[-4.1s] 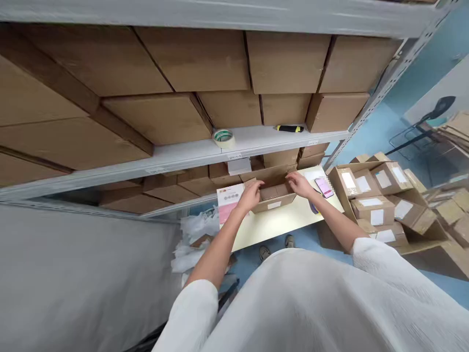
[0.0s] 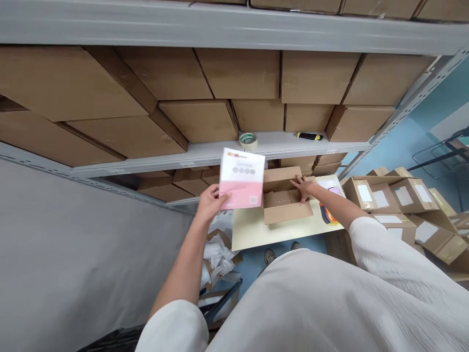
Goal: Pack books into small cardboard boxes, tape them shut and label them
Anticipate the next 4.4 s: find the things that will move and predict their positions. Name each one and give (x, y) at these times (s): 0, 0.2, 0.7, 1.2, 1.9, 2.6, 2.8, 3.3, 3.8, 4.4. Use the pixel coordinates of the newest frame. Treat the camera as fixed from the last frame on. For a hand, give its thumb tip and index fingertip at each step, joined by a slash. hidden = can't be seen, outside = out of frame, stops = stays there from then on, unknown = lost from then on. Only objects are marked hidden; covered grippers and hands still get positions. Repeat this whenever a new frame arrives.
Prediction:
pink and white book: (242, 179) (268, 181) (282, 182) (285, 196) (284, 195) (284, 195) (284, 195) (284, 195) hidden hidden
left hand: (234, 193)/(226, 189) (255, 190)/(253, 186) (268, 183)/(270, 179) (271, 185)/(272, 186) (246, 201)/(246, 198) (268, 218)/(267, 204) (266, 209)/(264, 203) (261, 204)/(253, 196) (261, 205)/(260, 198) (261, 206)/(259, 199)
right hand: (299, 207)/(290, 180) (299, 206)/(291, 180) (301, 205)/(299, 175) (301, 204)/(297, 176) (316, 174)/(313, 175) (300, 191)/(300, 174) (300, 194)/(297, 174) (299, 183)/(297, 185) (296, 197)/(295, 190) (323, 213)/(327, 214)

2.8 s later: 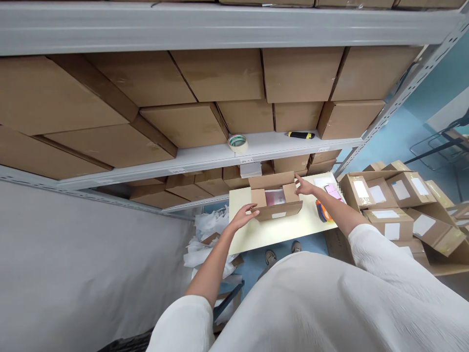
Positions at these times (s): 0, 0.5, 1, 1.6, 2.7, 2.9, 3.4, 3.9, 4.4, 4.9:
orange and blue tape dispenser: (324, 211) (324, 211) (324, 211) (323, 208) (321, 204) (312, 190) (273, 195) stops
left hand: (259, 211)/(258, 205) (255, 206)/(246, 199) (255, 207)/(254, 200) (255, 208)/(253, 201) (256, 208)/(254, 201) (256, 208)/(254, 201) (256, 208)/(255, 201) (256, 208)/(255, 201) (254, 200)/(255, 195) (259, 193)/(257, 193)
right hand: (294, 194)/(291, 174) (292, 183)/(290, 186) (290, 198)/(290, 190) (319, 211)/(324, 213) (323, 210)/(325, 211) (316, 196)/(317, 198) (279, 194)/(280, 195) (284, 204)/(280, 195) stops

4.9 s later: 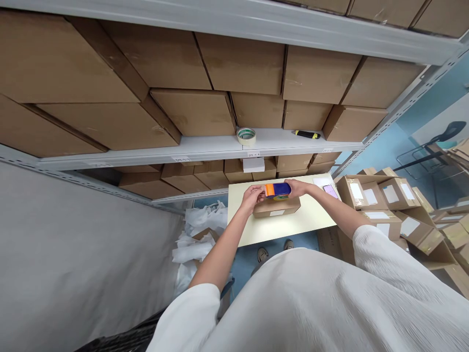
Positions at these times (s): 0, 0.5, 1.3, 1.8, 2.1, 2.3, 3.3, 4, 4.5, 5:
orange and blue tape dispenser: (278, 190) (278, 191) (279, 187) (281, 187) (280, 187) (280, 187) (280, 190) (312, 189) (313, 189) (317, 188)
left hand: (264, 188)/(261, 188) (263, 194)/(257, 188) (239, 194)/(227, 190) (243, 196)/(234, 194) (246, 198)/(239, 197) (252, 200)/(244, 197) (266, 208)/(262, 187) stops
right hand: (290, 198)/(285, 189) (287, 199)/(281, 189) (290, 196)/(285, 185) (292, 196)/(288, 186) (290, 195)/(287, 186) (290, 195)/(287, 186) (294, 197)/(288, 188) (326, 194)/(319, 187) (324, 194)/(319, 188) (329, 194)/(323, 186)

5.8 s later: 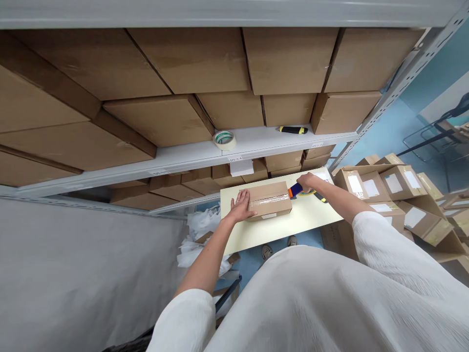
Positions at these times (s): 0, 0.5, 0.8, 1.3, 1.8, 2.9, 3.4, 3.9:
orange and blue tape dispenser: (295, 190) (295, 193) (307, 175) (261, 140) (256, 136) stops
left hand: (256, 212)/(250, 190) (255, 213)/(250, 190) (256, 213)/(250, 190) (256, 214)/(251, 190) (256, 214)/(251, 190) (258, 213)/(253, 195) (294, 201)/(296, 188) (315, 191)/(314, 184)
right hand: (307, 191)/(303, 189) (306, 194)/(302, 192) (305, 174)/(308, 174) (269, 147)/(268, 140) (264, 145)/(260, 131) (285, 205)/(291, 192) (321, 197)/(323, 190) (325, 183)/(323, 179)

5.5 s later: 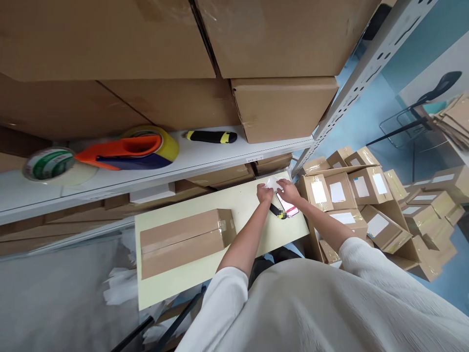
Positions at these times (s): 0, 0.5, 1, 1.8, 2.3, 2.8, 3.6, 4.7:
white adhesive label: (273, 183) (273, 183) (271, 186) (256, 188) (238, 196) (214, 215) (177, 252) (182, 247)
right hand: (279, 189)/(276, 182) (276, 185)/(277, 180) (278, 185)/(286, 177) (277, 186)/(291, 177) (280, 192)/(280, 180) (233, 218)/(232, 213) (191, 246)/(193, 239) (192, 247)/(193, 235)

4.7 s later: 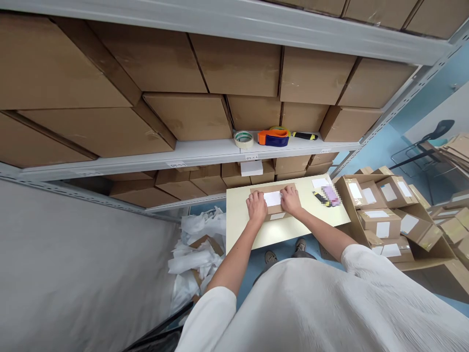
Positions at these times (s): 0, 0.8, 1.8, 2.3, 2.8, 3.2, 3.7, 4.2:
small cardboard box: (273, 202) (273, 203) (348, 199) (379, 198) (389, 187) (384, 184) stops
white adhesive label: (273, 198) (273, 200) (347, 197) (377, 197) (389, 185) (393, 180) stops
left hand: (263, 201)/(266, 196) (262, 206)/(253, 196) (339, 199)/(337, 187) (367, 202)/(369, 190) (379, 180)/(384, 173) (370, 180)/(372, 175) (355, 185)/(359, 180) (315, 198)/(317, 193)
right hand: (281, 198)/(279, 193) (287, 200)/(295, 190) (364, 208)/(373, 203) (397, 211)/(403, 206) (401, 203)/(408, 201) (390, 204)/(392, 201) (372, 201)/(370, 195) (333, 204)/(330, 201)

